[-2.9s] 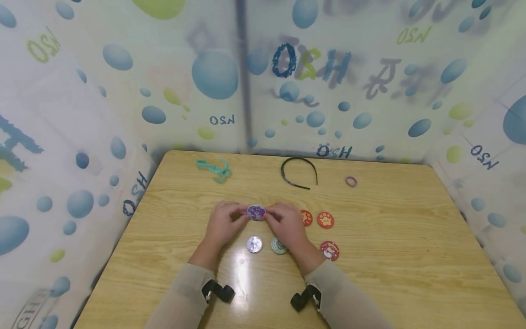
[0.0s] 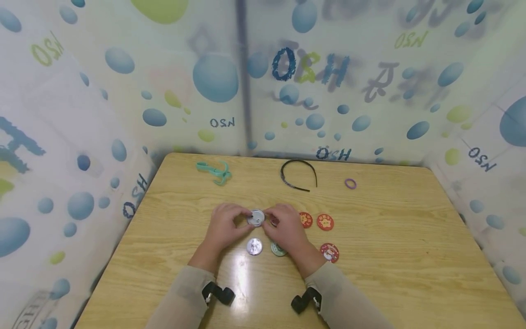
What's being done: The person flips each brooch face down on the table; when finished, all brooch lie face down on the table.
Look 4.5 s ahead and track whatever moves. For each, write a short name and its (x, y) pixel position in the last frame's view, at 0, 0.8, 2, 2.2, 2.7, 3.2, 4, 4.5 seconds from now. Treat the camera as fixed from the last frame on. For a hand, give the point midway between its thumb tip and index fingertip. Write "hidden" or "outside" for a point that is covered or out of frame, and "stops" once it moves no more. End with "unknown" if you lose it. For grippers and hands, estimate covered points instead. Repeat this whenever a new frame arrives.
left hand: (248, 221) (255, 221) (271, 217) stops
right hand: (258, 218) (274, 217) (279, 219) stops

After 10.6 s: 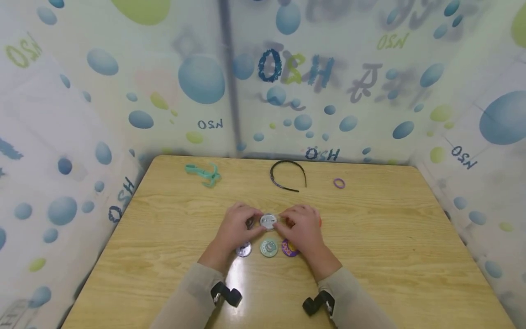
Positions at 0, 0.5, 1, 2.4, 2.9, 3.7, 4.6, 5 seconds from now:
left hand: (261, 222) (268, 221) (281, 221) stops
right hand: (272, 220) (283, 219) (293, 220) (291, 221) stops

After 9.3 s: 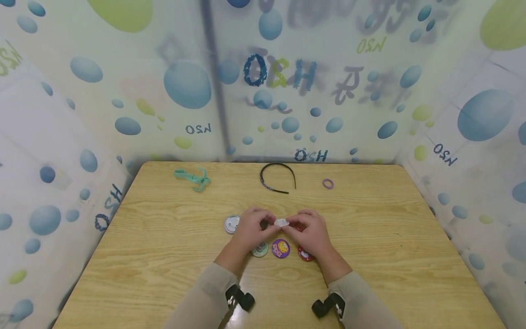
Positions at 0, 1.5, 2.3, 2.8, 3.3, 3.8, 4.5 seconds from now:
left hand: (273, 225) (273, 227) (283, 223) (296, 222) stops
right hand: (280, 224) (279, 227) (303, 218) (306, 223) stops

